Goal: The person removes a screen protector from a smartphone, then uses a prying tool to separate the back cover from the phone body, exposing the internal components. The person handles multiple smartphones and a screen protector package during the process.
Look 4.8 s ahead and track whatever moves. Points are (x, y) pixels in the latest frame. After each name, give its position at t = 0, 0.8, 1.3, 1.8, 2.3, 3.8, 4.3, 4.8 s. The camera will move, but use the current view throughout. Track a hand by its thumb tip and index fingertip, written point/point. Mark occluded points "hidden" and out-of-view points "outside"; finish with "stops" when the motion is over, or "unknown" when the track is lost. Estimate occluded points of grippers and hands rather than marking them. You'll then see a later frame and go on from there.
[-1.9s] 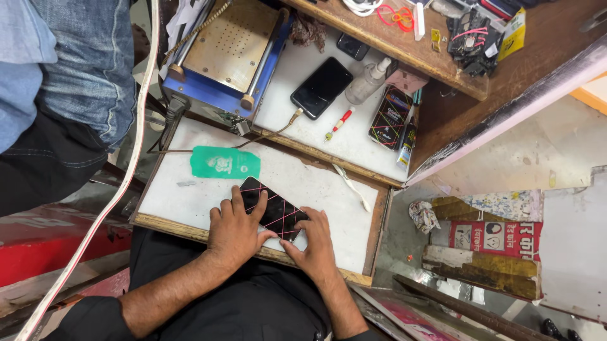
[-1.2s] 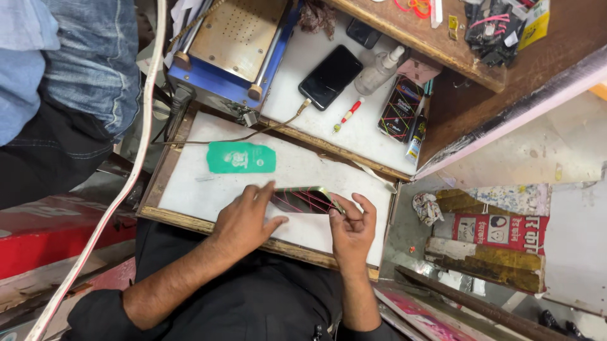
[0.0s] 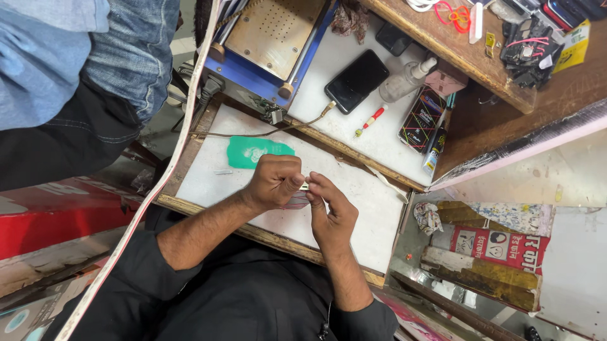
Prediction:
black phone with pink rubber bands: (298, 194) (291, 189) (289, 195) (285, 188) (291, 192) (314, 193) (307, 174) (298, 182)
left hand: (305, 179)/(288, 184) (288, 182)/(275, 186) (288, 189)/(273, 190) (279, 188)/(282, 175) (286, 195)/(288, 173) (303, 196)/(311, 180) (293, 178)/(301, 165) (286, 184)/(294, 166)
right hand: (310, 192)/(312, 184) (284, 194)/(295, 183) (282, 198)/(292, 190) (302, 193)/(306, 179) (308, 199)/(308, 181) (503, 70)/(554, 27) outside outside

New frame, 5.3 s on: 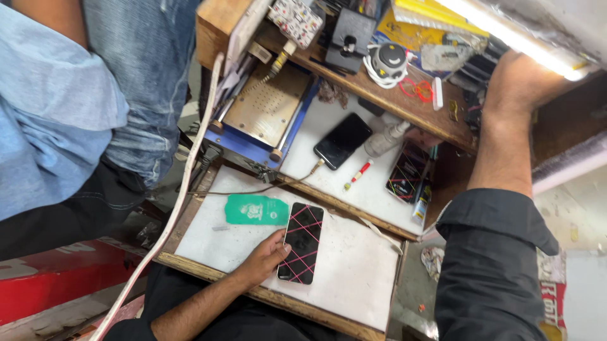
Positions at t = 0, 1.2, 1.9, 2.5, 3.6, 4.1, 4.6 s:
black phone with pink rubber bands: (302, 242) (269, 291) (271, 289) (264, 274) hidden hidden (320, 248)
white phone with bare grey front: hidden (322, 303) (326, 299) (358, 266) (297, 280) (325, 275) (297, 256)
rose-gold phone: hidden hidden (301, 308) (303, 295) hidden hidden hidden
left hand: (290, 247)/(296, 230) (261, 295)/(271, 273) (267, 289)/(274, 268) (257, 278)/(264, 255) (289, 282)/(293, 267) (322, 287)/(321, 255) (298, 261)/(297, 243)
right hand: (538, 38)/(579, 24) (348, 320)/(339, 307) (353, 315)/(346, 300) (386, 287)/(396, 268) (276, 336)/(284, 310) (390, 249)/(410, 227) unknown

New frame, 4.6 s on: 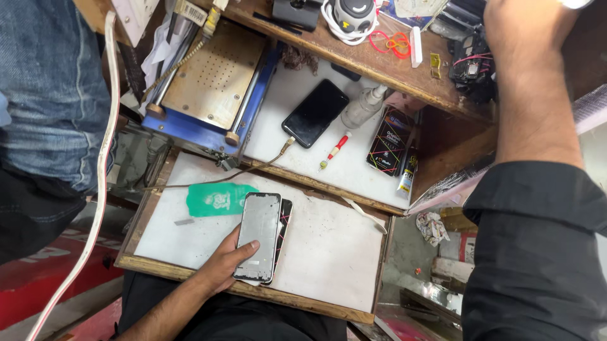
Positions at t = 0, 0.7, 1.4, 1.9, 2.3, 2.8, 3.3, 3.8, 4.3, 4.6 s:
black phone with pink rubber bands: (284, 225) (277, 216) (276, 233) (274, 233) (273, 234) (266, 239) (259, 241) (252, 251) (250, 264) (246, 265)
white phone with bare grey front: (258, 237) (253, 229) (250, 242) (249, 242) (248, 242) (241, 248) (235, 251) (225, 261) (222, 275) (223, 276)
dark-screened phone with brown back: hidden hidden hidden hidden hidden hidden hidden (388, 71) (317, 260) (262, 272)
left hand: (257, 243)/(260, 222) (251, 235)/(255, 214) (248, 251)/(252, 229) (247, 248)/(248, 227) (246, 249)/(246, 228) (237, 258)/(241, 233) (230, 259)/(233, 236) (222, 272)/(229, 242) (216, 289)/(232, 257) (218, 286)/(237, 262)

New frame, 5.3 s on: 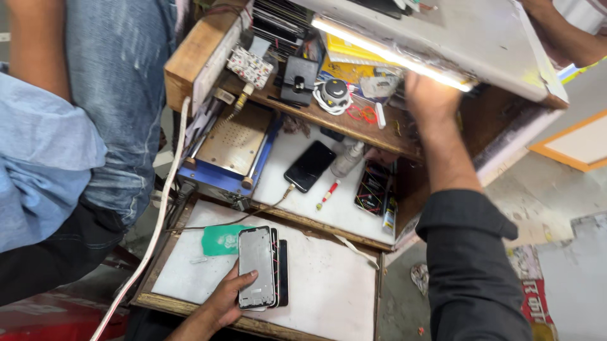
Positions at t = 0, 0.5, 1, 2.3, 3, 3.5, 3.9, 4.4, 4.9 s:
black phone with pink rubber bands: (275, 258) (272, 253) (270, 257) (257, 268) (256, 265) (265, 260) (268, 259) (272, 257) (277, 252)
white phone with bare grey front: (256, 267) (254, 263) (252, 268) (238, 277) (237, 271) (246, 270) (259, 273) (251, 267) (255, 266)
dark-screened phone with brown back: (284, 273) (281, 268) (279, 272) (263, 276) (262, 270) (270, 271) (273, 268) (277, 265) (281, 262)
blue phone with exposed internals: hidden hidden (395, 78) (272, 277) (281, 270) (278, 269) (280, 272) (274, 284) (279, 281)
left hand: (256, 273)/(257, 250) (254, 267)/(252, 248) (251, 269)/(248, 253) (238, 284)/(245, 264) (236, 278)/(246, 263) (244, 276)/(253, 263) (259, 281)/(254, 257) (250, 273)/(255, 256) (253, 273)/(253, 255)
right hand: (410, 68)/(422, 57) (414, 35)/(422, 23) (387, 104)/(384, 83) (277, 319)/(265, 303) (304, 293)/(304, 273) (284, 297)/(293, 277) (278, 308)/(283, 279) (361, 199)/(367, 180) (404, 50)/(411, 39)

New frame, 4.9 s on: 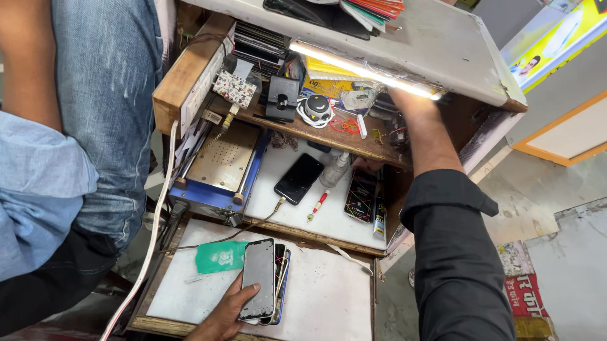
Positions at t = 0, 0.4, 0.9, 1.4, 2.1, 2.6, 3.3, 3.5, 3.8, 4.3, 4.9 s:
black phone with pink rubber bands: (280, 263) (278, 264) (275, 266) (274, 264) (272, 263) (272, 262) (271, 263) (271, 262) (271, 261) (267, 271) hidden
white phone with bare grey front: (259, 278) (256, 279) (253, 281) (253, 279) (252, 278) (251, 277) (251, 279) (251, 278) (251, 276) (244, 292) (256, 280)
dark-screened phone with brown back: (285, 273) (282, 272) (279, 275) (278, 273) (276, 273) (276, 271) (275, 274) (275, 272) (274, 270) (271, 293) hidden
blue phone with exposed internals: (284, 292) (282, 291) (279, 292) (279, 290) (277, 288) (276, 288) (275, 291) (276, 289) (275, 287) (275, 302) hidden
plastic-wrapped phone with orange band: hidden hidden hidden hidden hidden hidden hidden hidden (402, 95) (381, 168) (284, 294)
left hand: (257, 285)/(256, 268) (256, 286)/(255, 267) (253, 286)/(250, 270) (253, 285)/(253, 268) (250, 286)/(250, 268) (249, 284)/(249, 265) (250, 285)/(250, 265) (250, 286)/(250, 265) (249, 283)/(248, 265) (242, 302)/(261, 288) (276, 296)/(282, 279)
right hand: (386, 64)/(392, 53) (393, 58)/(399, 49) (400, 82)/(406, 79) (415, 74)/(423, 73) (403, 68)/(420, 57) (414, 84)/(425, 73) (415, 81)/(424, 72) (416, 75)/(422, 70) (413, 98)/(413, 90) (396, 207)/(391, 193) outside/(288, 321)

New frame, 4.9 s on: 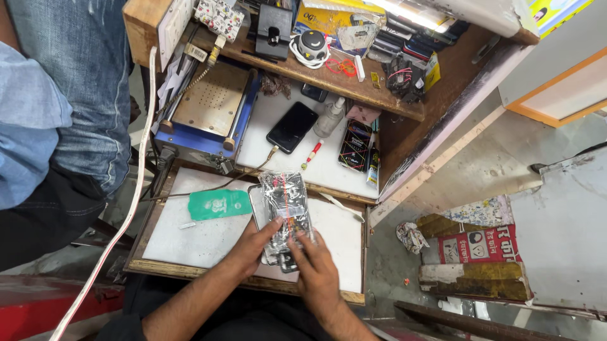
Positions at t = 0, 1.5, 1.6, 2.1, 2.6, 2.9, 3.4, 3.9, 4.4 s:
white phone with bare grey front: (258, 207) (283, 207) (284, 205) (281, 202) (280, 206) (280, 208) hidden hidden hidden
plastic-wrapped phone with orange band: (286, 218) (281, 217) (280, 216) (279, 213) (277, 217) (277, 220) (258, 203) (253, 175) (252, 173)
dark purple phone with yellow band: hidden hidden hidden (404, 18) (378, 136) (355, 172) (316, 202) (270, 204) (266, 200)
left hand: (279, 219)/(283, 207) (285, 224)/(274, 188) (285, 222)/(273, 186) (281, 220)/(270, 184) (279, 226)/(267, 189) (280, 233)/(269, 195) (263, 214)/(264, 190) (267, 196)/(276, 191) (263, 197)/(276, 195)
right hand: (306, 261)/(291, 239) (400, 10)/(410, 13) (406, 4)/(415, 1) (416, 29)/(412, 16) (398, 148)/(403, 141) (381, 186)/(378, 177) (321, 235)/(313, 223) (285, 235)/(269, 227) (282, 234)/(268, 214)

